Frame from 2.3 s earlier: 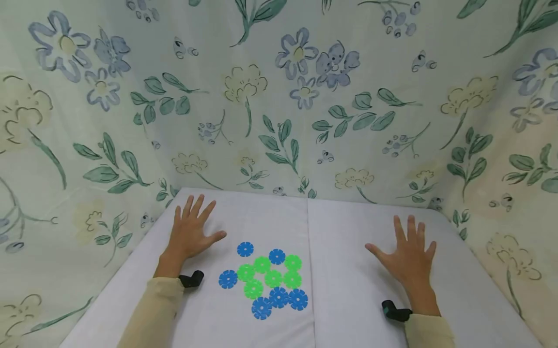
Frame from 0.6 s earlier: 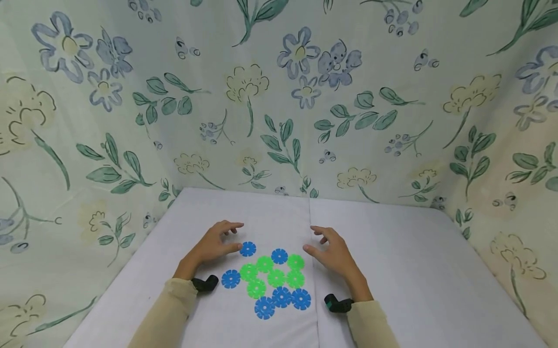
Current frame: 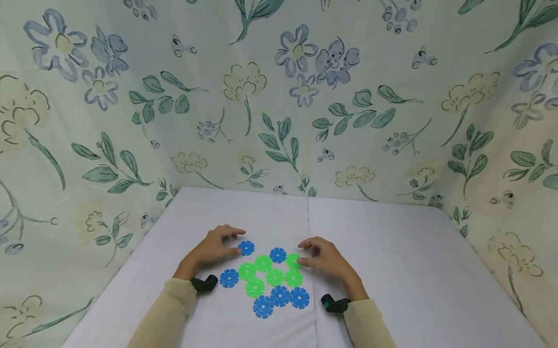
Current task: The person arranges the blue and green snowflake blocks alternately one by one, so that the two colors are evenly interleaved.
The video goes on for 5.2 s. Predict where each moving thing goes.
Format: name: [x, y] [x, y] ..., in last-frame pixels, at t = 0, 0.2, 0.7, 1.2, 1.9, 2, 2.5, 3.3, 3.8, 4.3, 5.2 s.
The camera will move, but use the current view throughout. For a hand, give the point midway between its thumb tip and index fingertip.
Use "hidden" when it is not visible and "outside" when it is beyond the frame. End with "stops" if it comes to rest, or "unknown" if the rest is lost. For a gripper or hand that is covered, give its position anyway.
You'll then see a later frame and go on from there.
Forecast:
blue snowflake block: [246, 247] [246, 247] [246, 247] [246, 247] [247, 249] [247, 248] [245, 250] [239, 234] [224, 222] [212, 222] [210, 226]
left hand: [247, 244] [249, 246] [251, 249] [251, 249] [251, 249] [251, 249] [250, 251] [243, 236] [227, 223] [215, 223] [213, 226]

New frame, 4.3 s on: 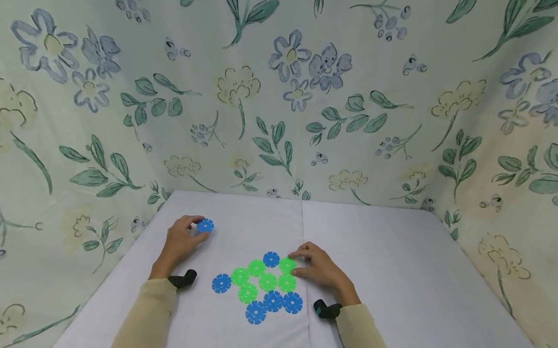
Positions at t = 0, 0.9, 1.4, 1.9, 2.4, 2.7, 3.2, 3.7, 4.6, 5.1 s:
green snowflake block: [288, 265] [288, 265] [288, 265] [288, 265] [288, 265] [290, 265] [292, 264] [292, 256] [261, 227] [240, 219]
right hand: [293, 267] [294, 266] [295, 266] [295, 266] [296, 268] [297, 268] [300, 267] [299, 259] [268, 230] [246, 221]

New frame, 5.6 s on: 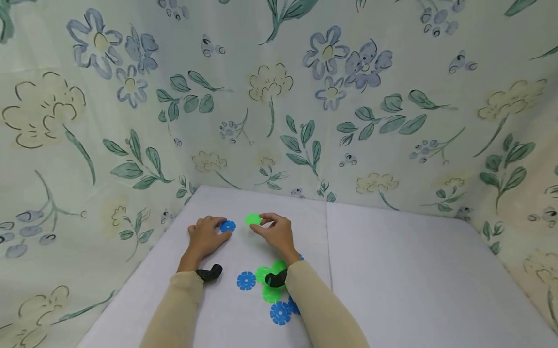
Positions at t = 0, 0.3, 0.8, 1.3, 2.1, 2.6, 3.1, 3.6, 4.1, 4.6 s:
green snowflake block: [253, 220] [247, 223] [244, 228] stops
right hand: [258, 223] [252, 224] [249, 229] [249, 231] [251, 232] [258, 224] [281, 223] [301, 227] [309, 240] [306, 252]

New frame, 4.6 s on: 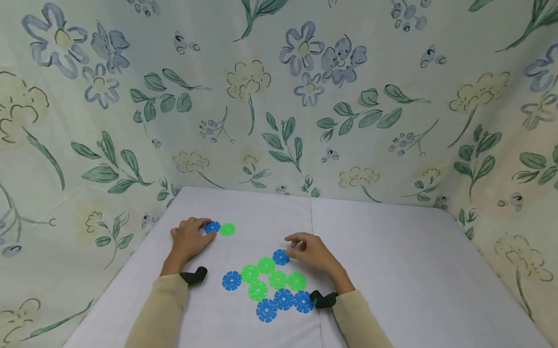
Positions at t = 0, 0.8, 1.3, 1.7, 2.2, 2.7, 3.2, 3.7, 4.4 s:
right hand: [290, 248] [287, 259] stops

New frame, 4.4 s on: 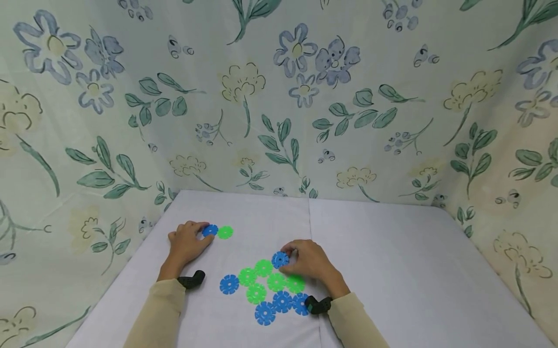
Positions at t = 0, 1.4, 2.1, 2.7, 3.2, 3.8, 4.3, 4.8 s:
blue snowflake block: [281, 260] [281, 245] [269, 229] [260, 224] [248, 224] [241, 227] [242, 233] [241, 234]
right hand: [285, 263] [287, 249] [274, 233] [264, 226] [251, 226] [244, 229] [246, 234] [245, 235]

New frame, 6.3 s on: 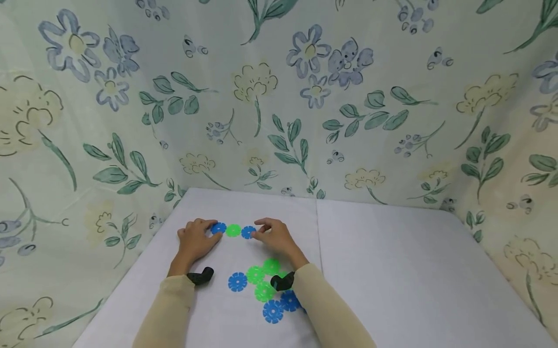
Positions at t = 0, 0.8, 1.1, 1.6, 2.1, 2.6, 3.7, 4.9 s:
right hand: [257, 229] [287, 231] [301, 232] [312, 251] [307, 271] [306, 283] stops

